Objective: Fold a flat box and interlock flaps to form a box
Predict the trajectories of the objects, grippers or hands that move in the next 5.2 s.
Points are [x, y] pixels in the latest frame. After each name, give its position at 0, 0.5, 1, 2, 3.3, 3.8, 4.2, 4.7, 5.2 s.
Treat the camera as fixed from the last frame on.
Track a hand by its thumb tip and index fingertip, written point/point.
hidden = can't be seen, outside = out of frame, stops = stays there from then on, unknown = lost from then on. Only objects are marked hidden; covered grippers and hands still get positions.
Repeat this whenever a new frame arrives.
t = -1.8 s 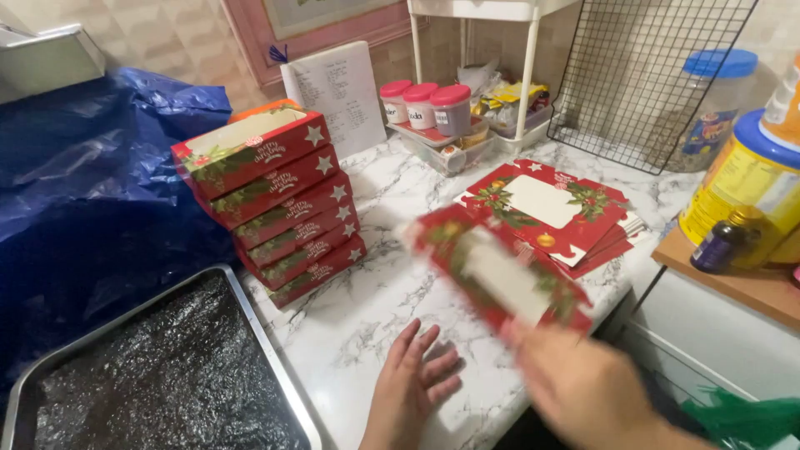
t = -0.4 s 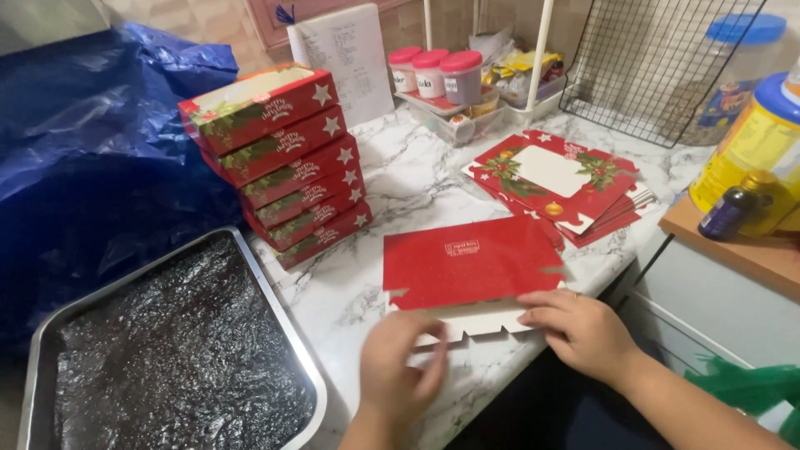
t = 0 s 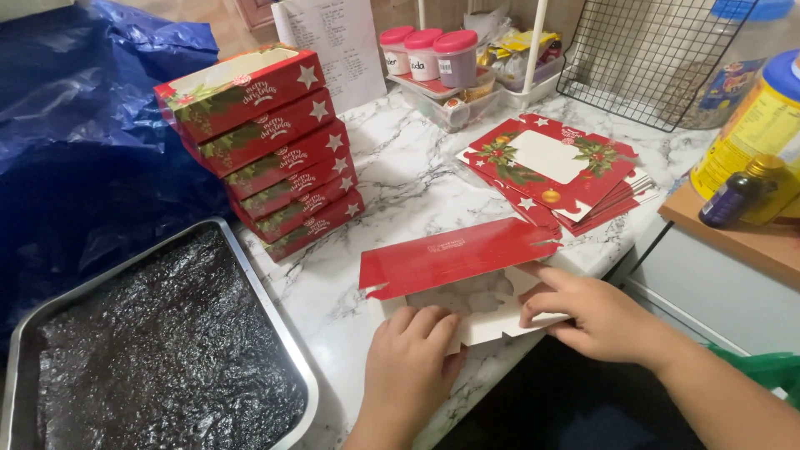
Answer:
red Christmas cardboard box with window: [460, 283] [447, 245] [436, 241] [446, 249] [449, 307] [437, 304] [439, 290] [417, 288] [415, 284]
left hand: [458, 352]/[458, 324] [476, 364]/[458, 347] [461, 367]/[455, 344] [448, 324]/[443, 316] [429, 386]/[443, 354] [450, 381]/[463, 357] [467, 366]/[478, 338] [461, 351]/[468, 342] [481, 321]/[488, 293]
right hand: [558, 327]/[527, 329] [464, 235]/[454, 192] [460, 227]/[452, 193] [509, 332]/[510, 312] [586, 365]/[572, 365] [590, 283]/[551, 260] [557, 278]/[546, 264] [529, 346]/[518, 325] [514, 293]/[500, 276]

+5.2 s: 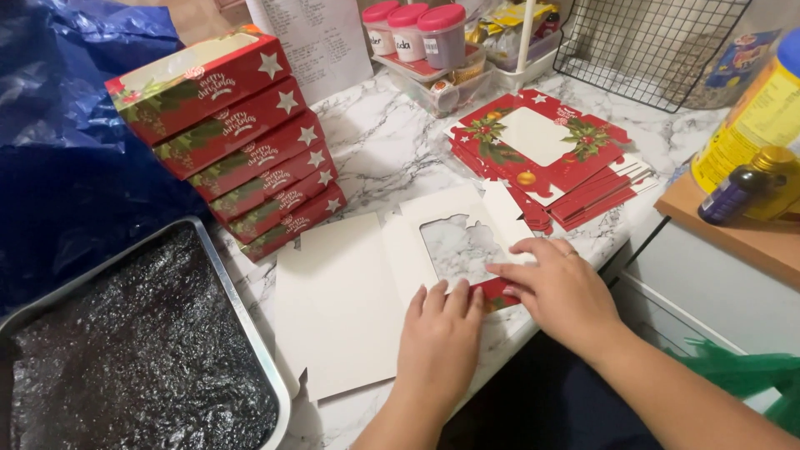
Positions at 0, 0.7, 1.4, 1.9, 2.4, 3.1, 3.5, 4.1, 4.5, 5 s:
red Christmas cardboard box with window: [400, 280] [401, 280] [499, 330] [519, 324] [573, 225] [505, 258] [514, 263] [508, 264] [495, 264] [433, 250]
left hand: [470, 319]/[477, 289] [486, 334]/[475, 286] [546, 434]/[519, 433] [415, 403]/[390, 420] [316, 274]/[261, 225] [415, 377]/[430, 372] [422, 364]/[438, 331] [422, 376]/[437, 323] [379, 354]/[400, 313] [411, 360]/[410, 365]
right hand: [506, 287]/[490, 270] [497, 348]/[485, 290] [709, 266]/[712, 212] [737, 347]/[709, 293] [627, 366]/[603, 343] [498, 335]/[476, 340] [479, 321]/[456, 311] [467, 383]/[448, 330] [526, 366]/[510, 367] [562, 364]/[520, 326]

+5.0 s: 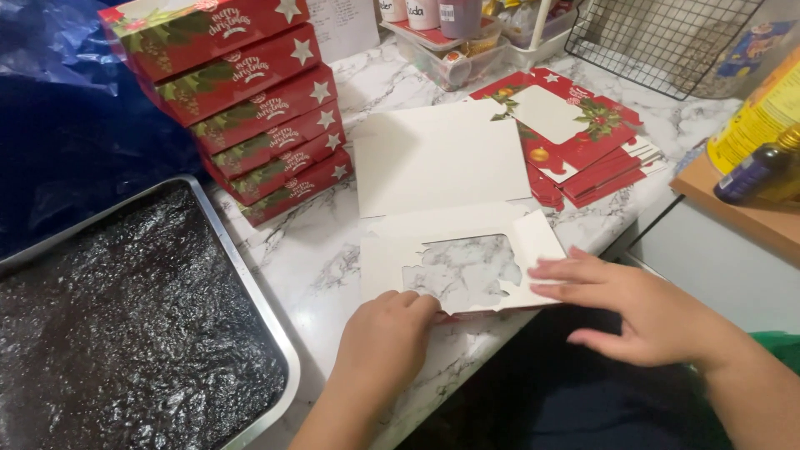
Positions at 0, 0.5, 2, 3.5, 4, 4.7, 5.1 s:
red Christmas cardboard box with window: [450, 215] [443, 219] [481, 216] [457, 212] [452, 218] [450, 233] [463, 221]
left hand: [423, 322]/[423, 326] [434, 294]/[432, 296] [407, 275]/[409, 265] [478, 308]/[481, 259] [483, 314]/[467, 260] [480, 315]/[470, 266] [411, 263]/[343, 228]
right hand: [572, 326]/[533, 290] [520, 292]/[514, 266] [534, 247]/[529, 225] [526, 251]/[565, 178] [518, 256]/[551, 180] [490, 310]/[482, 264] [523, 256]/[563, 183]

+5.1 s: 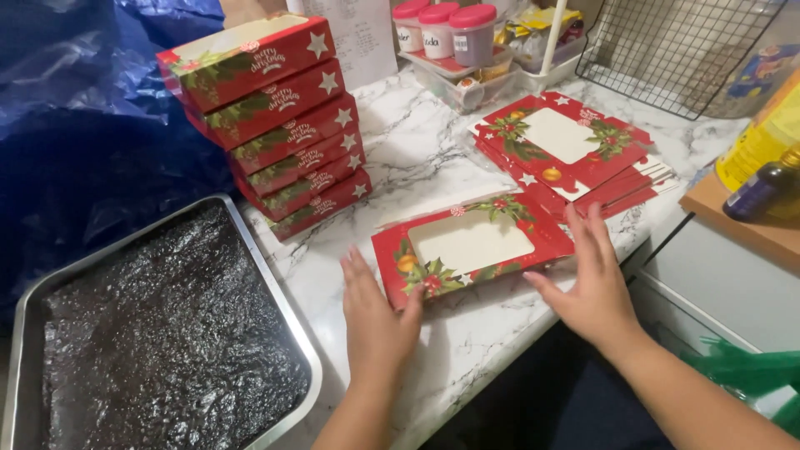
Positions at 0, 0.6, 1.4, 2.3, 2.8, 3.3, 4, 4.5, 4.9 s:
red Christmas cardboard box with window: [470, 245] [442, 257] [487, 221] [499, 221] [503, 235] [497, 224] [465, 217] [441, 224] [432, 218]
left hand: [420, 285]/[356, 250] [453, 327]/[466, 328] [467, 334]/[451, 287] [443, 315]/[459, 272] [406, 300]/[415, 277] [450, 351]/[453, 310] [451, 334]/[459, 325] [442, 298]/[447, 298] [444, 305]/[440, 282]
right hand: [529, 280]/[567, 210] [585, 255]/[693, 166] [662, 239]/[605, 215] [485, 293]/[469, 285] [483, 374]/[469, 292] [582, 304]/[565, 297] [560, 307]/[533, 303] [532, 273]/[510, 266] [479, 326]/[470, 262]

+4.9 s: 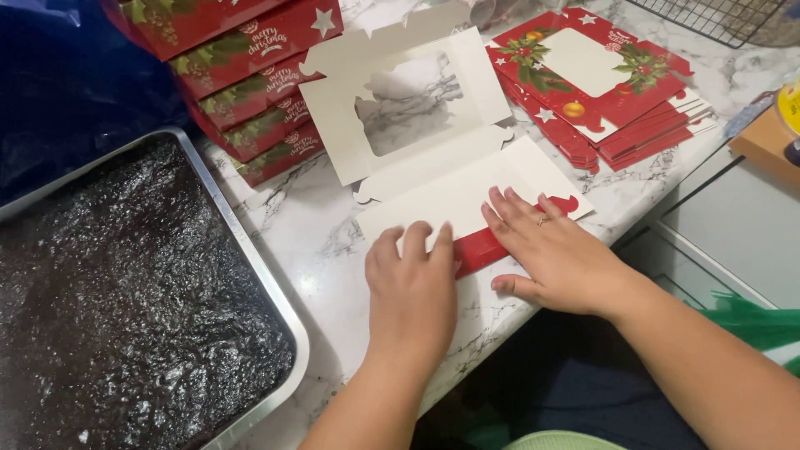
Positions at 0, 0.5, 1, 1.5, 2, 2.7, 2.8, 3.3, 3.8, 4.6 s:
red Christmas cardboard box with window: [438, 162] [433, 166] [440, 194] [428, 209] [429, 221] [404, 231] [402, 234] [419, 231] [428, 237] [465, 226]
left hand: [451, 266]/[446, 240] [493, 310]/[471, 252] [426, 298]/[450, 245] [503, 336]/[493, 276] [466, 323]/[483, 314] [495, 321]/[495, 267] [514, 340]/[490, 271] [532, 347]/[503, 258] [485, 286]/[475, 296] [527, 300]/[518, 313]
right hand: [486, 287]/[477, 214] [488, 308]/[468, 244] [561, 271]/[537, 264] [537, 356]/[529, 306] [556, 314]/[538, 303] [510, 268]/[502, 252] [512, 278]/[490, 249] [515, 341]/[509, 259] [608, 333]/[587, 312] [574, 312]/[558, 315]

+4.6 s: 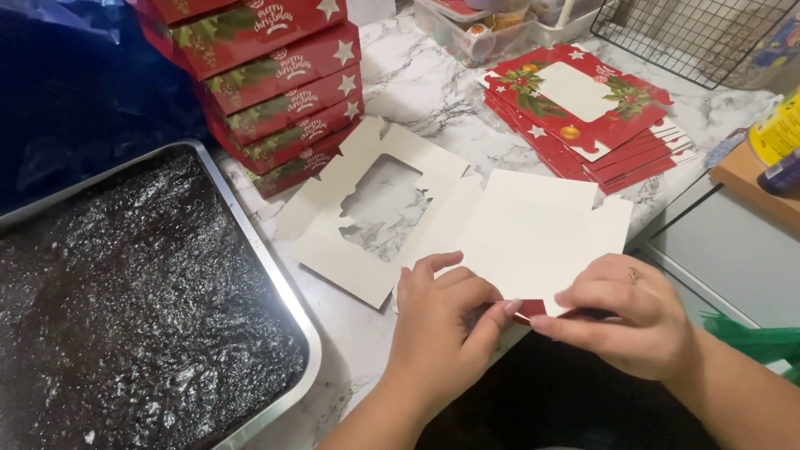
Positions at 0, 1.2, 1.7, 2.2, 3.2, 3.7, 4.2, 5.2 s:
red Christmas cardboard box with window: [452, 235] [425, 246] [436, 222] [445, 213] [412, 209] [420, 210] [439, 213] [497, 209]
left hand: [509, 305]/[501, 319] [501, 306]/[493, 321] [535, 267]/[526, 292] [542, 277]/[519, 307] [532, 254]/[519, 287] [537, 256]/[529, 277] [546, 268]/[531, 289] [511, 273]/[506, 205]
right hand: [552, 317]/[537, 319] [547, 351]/[546, 326] [585, 302]/[581, 270] [586, 318]/[563, 317] [563, 291]/[579, 270] [588, 298]/[572, 274] [594, 310]/[573, 286] [586, 273]/[574, 224]

